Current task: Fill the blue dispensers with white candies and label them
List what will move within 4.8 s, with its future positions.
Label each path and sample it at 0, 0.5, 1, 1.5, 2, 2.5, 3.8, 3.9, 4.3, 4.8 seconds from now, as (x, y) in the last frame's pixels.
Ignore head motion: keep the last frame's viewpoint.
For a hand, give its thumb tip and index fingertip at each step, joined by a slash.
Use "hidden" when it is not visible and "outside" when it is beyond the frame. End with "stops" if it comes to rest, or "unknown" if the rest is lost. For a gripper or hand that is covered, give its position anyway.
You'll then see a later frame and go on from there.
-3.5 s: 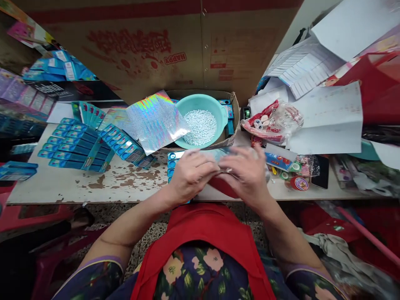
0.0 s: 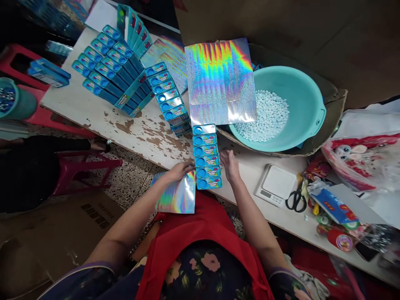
holographic sticker sheet: (176, 192) (205, 203) (224, 198) (229, 193) (227, 190) (228, 191) (235, 201) stops
small holographic label: hidden hidden hidden hidden hidden hidden (247, 183) (243, 185) (244, 192) (255, 188)
left hand: (192, 167)/(193, 168) (206, 203)/(210, 199) (218, 190)/(217, 190) (226, 182)/(231, 177) (243, 184)/(246, 180) (245, 182)/(247, 183) (247, 193)/(246, 177) (240, 194)/(240, 179) (240, 202)/(244, 189) (253, 196)/(246, 187)
right hand: (234, 157)/(228, 154) (215, 203)/(213, 197) (243, 191)/(242, 190) (248, 186)/(246, 183) (250, 182)/(247, 185) (250, 179)/(247, 181) (263, 189)/(264, 187) (263, 193)/(264, 191) (259, 191)/(256, 189) (254, 184)/(254, 184)

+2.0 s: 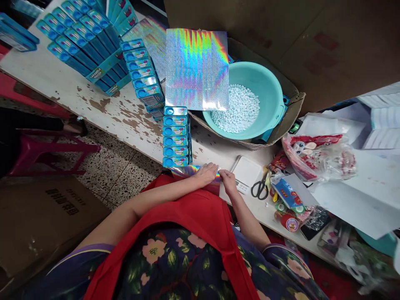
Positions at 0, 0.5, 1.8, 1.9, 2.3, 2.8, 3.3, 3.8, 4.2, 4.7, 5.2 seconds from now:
small holographic label: hidden hidden (204, 161) (200, 163) (198, 168) (205, 162) (198, 156) (195, 157) (201, 153) (189, 163) (168, 166)
left hand: (214, 172)/(218, 169) (216, 171)/(219, 172) (202, 170)/(206, 157) (196, 170)/(200, 159) (191, 173)/(199, 165) (204, 170)/(200, 163) (194, 162)/(196, 159) (187, 159)/(189, 160) (177, 167)/(176, 159) (182, 162)/(183, 162) (156, 164)/(158, 167)
right hand: (220, 171)/(218, 174) (220, 168)/(218, 170) (215, 165)/(218, 166) (213, 168)/(216, 168) (210, 166)/(210, 165) (203, 157)/(204, 158) (202, 149)/(197, 152) (200, 155)/(202, 156) (205, 153)/(210, 156) (197, 160)/(198, 162) (185, 166)/(180, 158)

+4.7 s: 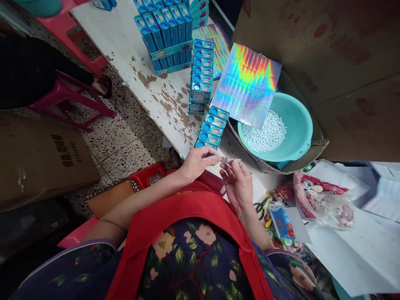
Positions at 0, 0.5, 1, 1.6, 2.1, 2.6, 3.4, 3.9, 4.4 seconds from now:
holographic sticker sheet: (209, 180) (209, 180) (209, 180) (209, 180) (209, 180) (214, 181) (203, 173) stops
small holographic label: (225, 161) (205, 157) (198, 155) (202, 156) stops
small holographic label: hidden hidden hidden hidden hidden hidden (233, 177) (204, 150) (205, 149)
left hand: (222, 158)/(218, 158) (197, 151)/(194, 155) (191, 153)/(191, 155) (188, 150)/(188, 143) (200, 179)/(202, 178) (220, 174)/(218, 176) (233, 171)/(236, 175) (201, 147)/(204, 143) (192, 143)/(193, 141)
right hand: (235, 162)/(232, 163) (224, 162)/(213, 154) (204, 156)/(207, 163) (211, 154)/(219, 159) (233, 165)/(233, 165) (224, 181)/(224, 173) (240, 180)/(241, 182) (214, 150)/(214, 153) (215, 147)/(222, 147)

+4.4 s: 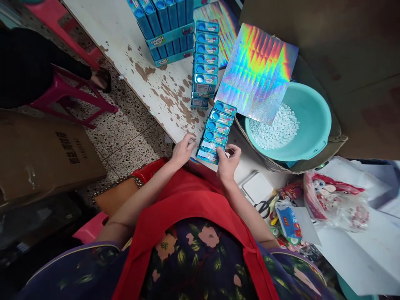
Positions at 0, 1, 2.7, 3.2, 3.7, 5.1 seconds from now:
holographic sticker sheet: (206, 173) (212, 177) (214, 179) stops
small holographic label: hidden hidden (239, 180) (244, 173) (228, 156) (214, 136)
left hand: (196, 141)/(197, 138) (222, 170)/(219, 172) (225, 169)/(228, 170) (236, 166)/(238, 170) (217, 150)/(218, 153) (192, 151)/(195, 147)
right hand: (221, 145)/(227, 146) (225, 180)/(224, 171) (239, 182)/(237, 183) (251, 172)/(250, 175) (238, 156)/(236, 159) (230, 140)/(234, 139)

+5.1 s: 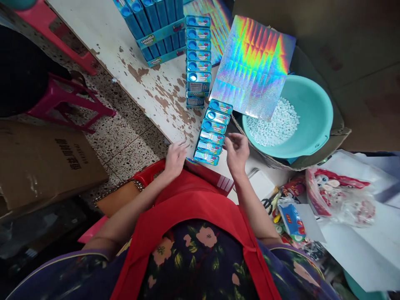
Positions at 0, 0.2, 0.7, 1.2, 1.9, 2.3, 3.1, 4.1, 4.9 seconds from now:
holographic sticker sheet: (210, 176) (210, 176) (220, 183) (218, 178) (223, 183) (218, 180) stops
small holographic label: hidden hidden hidden hidden (241, 178) (233, 171) (211, 127) stops
left hand: (189, 153)/(193, 148) (203, 176)/(206, 173) (226, 173)/(223, 172) (228, 169)/(224, 171) (237, 176)/(239, 171) (227, 169)/(228, 171) (198, 122)/(199, 118) (225, 169)/(223, 171) (240, 177)/(238, 181)
right hand: (228, 140)/(231, 139) (225, 168)/(225, 166) (235, 173)/(233, 175) (229, 178)/(230, 170) (245, 181)/(246, 183) (243, 170)/(243, 173) (217, 123)/(228, 121) (227, 180)/(227, 172) (249, 178)/(251, 179)

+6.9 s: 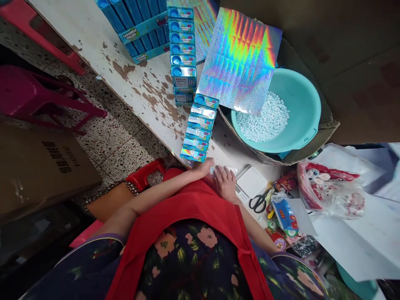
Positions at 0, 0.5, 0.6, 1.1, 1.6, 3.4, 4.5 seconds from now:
pack of blue dispensers: (199, 128) (199, 128) (199, 128) (199, 128) (199, 128) (138, 113) (81, 23)
small holographic label: hidden hidden hidden (227, 173) (208, 131) hidden hidden
right hand: (217, 178)/(213, 171) (213, 175)/(213, 166) (213, 178)/(212, 172) (229, 175)/(229, 176) (218, 133)/(219, 133) (133, 106)/(142, 102) (217, 155)/(218, 151)

